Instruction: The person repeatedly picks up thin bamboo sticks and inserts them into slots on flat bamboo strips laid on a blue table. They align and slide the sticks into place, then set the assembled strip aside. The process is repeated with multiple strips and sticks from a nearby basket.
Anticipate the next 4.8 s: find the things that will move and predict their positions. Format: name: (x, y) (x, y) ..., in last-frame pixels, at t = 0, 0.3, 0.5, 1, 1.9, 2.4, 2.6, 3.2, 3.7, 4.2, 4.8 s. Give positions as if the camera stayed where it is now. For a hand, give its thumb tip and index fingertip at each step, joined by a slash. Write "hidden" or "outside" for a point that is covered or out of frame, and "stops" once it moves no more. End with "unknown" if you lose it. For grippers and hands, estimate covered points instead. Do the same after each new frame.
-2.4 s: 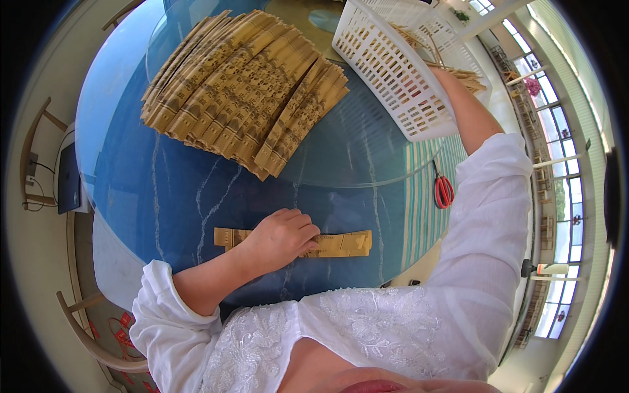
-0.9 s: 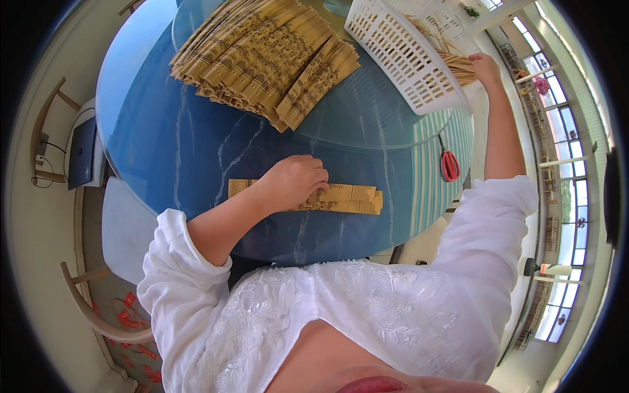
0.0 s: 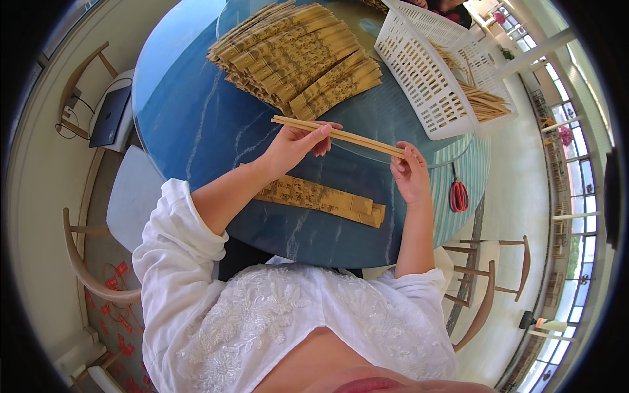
bamboo chopstick: (340, 134) (349, 143) (386, 126) (378, 136) (381, 139) (398, 147) (390, 150) (400, 156) stops
bamboo chopstick: (339, 138) (348, 147) (383, 132) (374, 150) (379, 153) (394, 164) (388, 167) (398, 170) stops
printed tan chopstick sleeve: (307, 194) (307, 194) (307, 194) (303, 188) (292, 189) (291, 188) (293, 195) (284, 181) stops
left hand: (327, 126)/(340, 128) (330, 142)/(342, 139) (334, 181)/(341, 166) (324, 198)/(325, 186) (336, 212)/(353, 187) (337, 199)/(355, 182) (335, 184)/(346, 169) (330, 160)/(348, 149) (329, 156)/(345, 151) (331, 166)/(336, 159) (330, 167)/(331, 161)
right hand: (405, 148)/(395, 144) (410, 145)/(392, 146) (437, 146)/(424, 145) (427, 139)/(415, 141) (426, 138)/(416, 141) (438, 143)/(431, 147) (437, 143)/(428, 146) (443, 144)/(431, 150) stops

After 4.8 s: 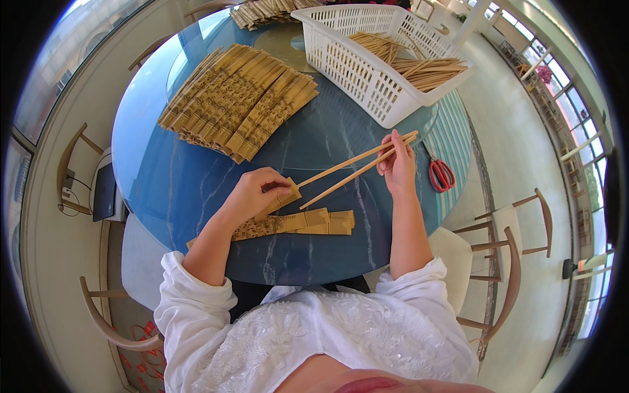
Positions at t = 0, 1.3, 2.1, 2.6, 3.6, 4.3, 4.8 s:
left hand: (289, 191)/(289, 185) (289, 188)/(287, 185) (282, 183)/(288, 165) (289, 190)/(290, 181) (291, 188)/(296, 183) stops

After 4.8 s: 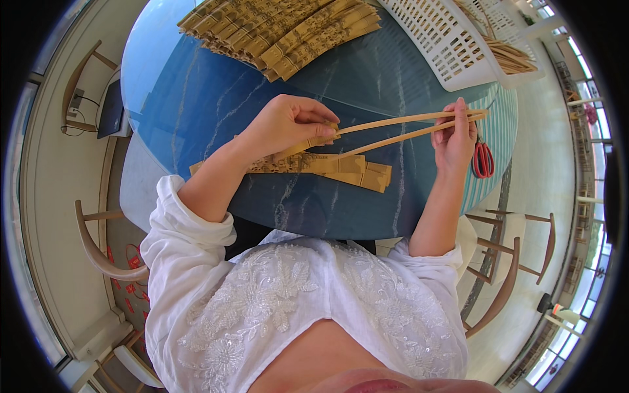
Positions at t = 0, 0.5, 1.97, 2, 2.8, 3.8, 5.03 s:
bamboo chopstick: (410, 118) (394, 118) (386, 104) (386, 103) (365, 109) hidden hidden
bamboo chopstick: (409, 136) (388, 139) (403, 129) (403, 128) (394, 145) (391, 155) (423, 119)
printed tan chopstick sleeve: (272, 155) (278, 152) (287, 135) (287, 135) (289, 137) (294, 139) (293, 142)
left hand: (329, 134)/(336, 122) (330, 125)/(333, 120) (319, 117)/(320, 120) (319, 117)/(320, 120) (322, 117)/(322, 124) (326, 125)/(326, 129) (325, 129)/(325, 134)
right hand: (463, 101)/(447, 110) (443, 98)/(426, 105) (455, 98)/(442, 85) (457, 98)/(445, 85) (446, 102)/(433, 83) (446, 110)/(426, 94) (460, 109)/(453, 95)

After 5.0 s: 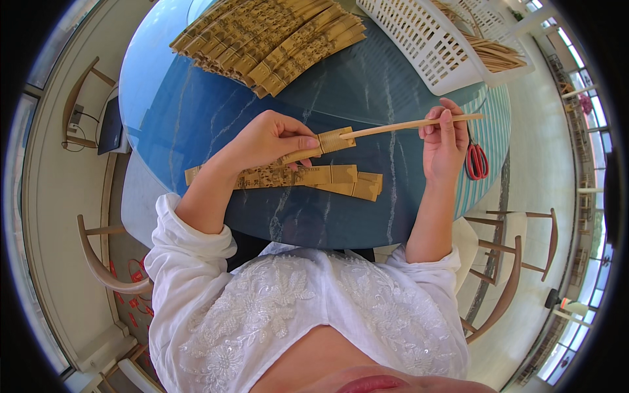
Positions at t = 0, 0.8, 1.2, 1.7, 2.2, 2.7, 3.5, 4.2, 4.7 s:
bamboo chopstick: (411, 125) (346, 127) (342, 127) (344, 121) (351, 119) hidden hidden hidden hidden
printed tan chopstick sleeve: (284, 155) (283, 152) (283, 152) (284, 150) (291, 154) (351, 129) (349, 128) (361, 135) (311, 47)
left hand: (314, 141)/(315, 147) (313, 137)/(314, 140) (312, 137)/(313, 139) (315, 132)/(316, 136) (322, 131)/(323, 134) (312, 140)/(316, 146) (310, 140)/(316, 145) (321, 172)/(325, 169) (269, 79)/(274, 69)
right hand: (447, 112)/(439, 98) (401, 114)/(402, 92) (342, 147)/(344, 109) (350, 137)/(351, 115) (354, 128)/(357, 110) (438, 106)/(446, 93) (435, 107)/(441, 94) (432, 104)/(436, 96) (416, 103)/(422, 87)

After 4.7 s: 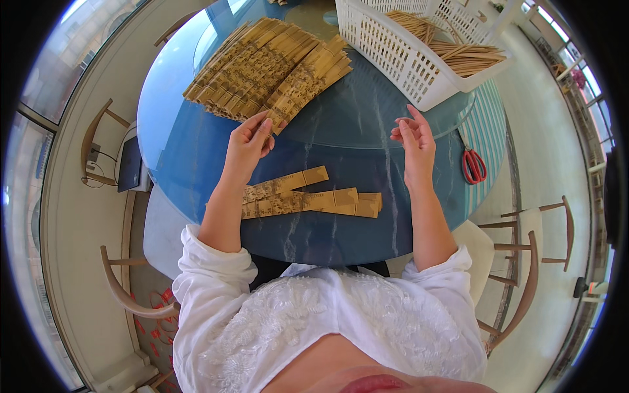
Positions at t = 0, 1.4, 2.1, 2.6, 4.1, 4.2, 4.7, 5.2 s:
left hand: (271, 120)/(274, 111) (275, 109)/(270, 102) (272, 108)/(268, 100) (283, 107)/(277, 99) (312, 220)/(312, 185) (311, 219)/(309, 188) (312, 214)/(304, 189) (314, 212)/(303, 186)
right hand: (402, 122)/(407, 106) (380, 132)/(375, 121) (379, 138)/(375, 125) (380, 140)/(376, 128) (392, 41)/(389, 44) (392, 40)/(389, 43) (389, 30)/(386, 37) (394, 25)/(390, 26)

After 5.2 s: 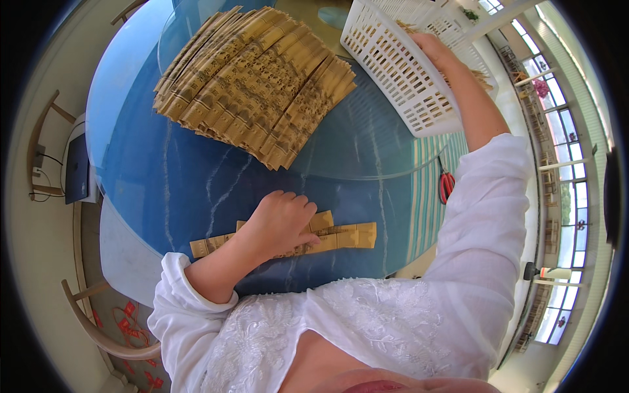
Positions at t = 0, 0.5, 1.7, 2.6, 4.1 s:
printed tan chopstick sleeve: (261, 235) (261, 235) (261, 235) (262, 230) (256, 223)
bamboo chopstick: hidden (455, 52) (344, 285) (389, 240) (394, 242)
bamboo chopstick: hidden (458, 54) (349, 287) (389, 243) (393, 244)
left hand: (315, 243)/(302, 217) (324, 238)/(310, 209) (330, 311)/(336, 306) (323, 251)/(328, 233) (339, 239)/(339, 233)
right hand: (403, 44)/(397, 43) (470, 40)/(468, 35) (376, 246)/(367, 224) (383, 239)/(382, 223) (386, 245)/(386, 234)

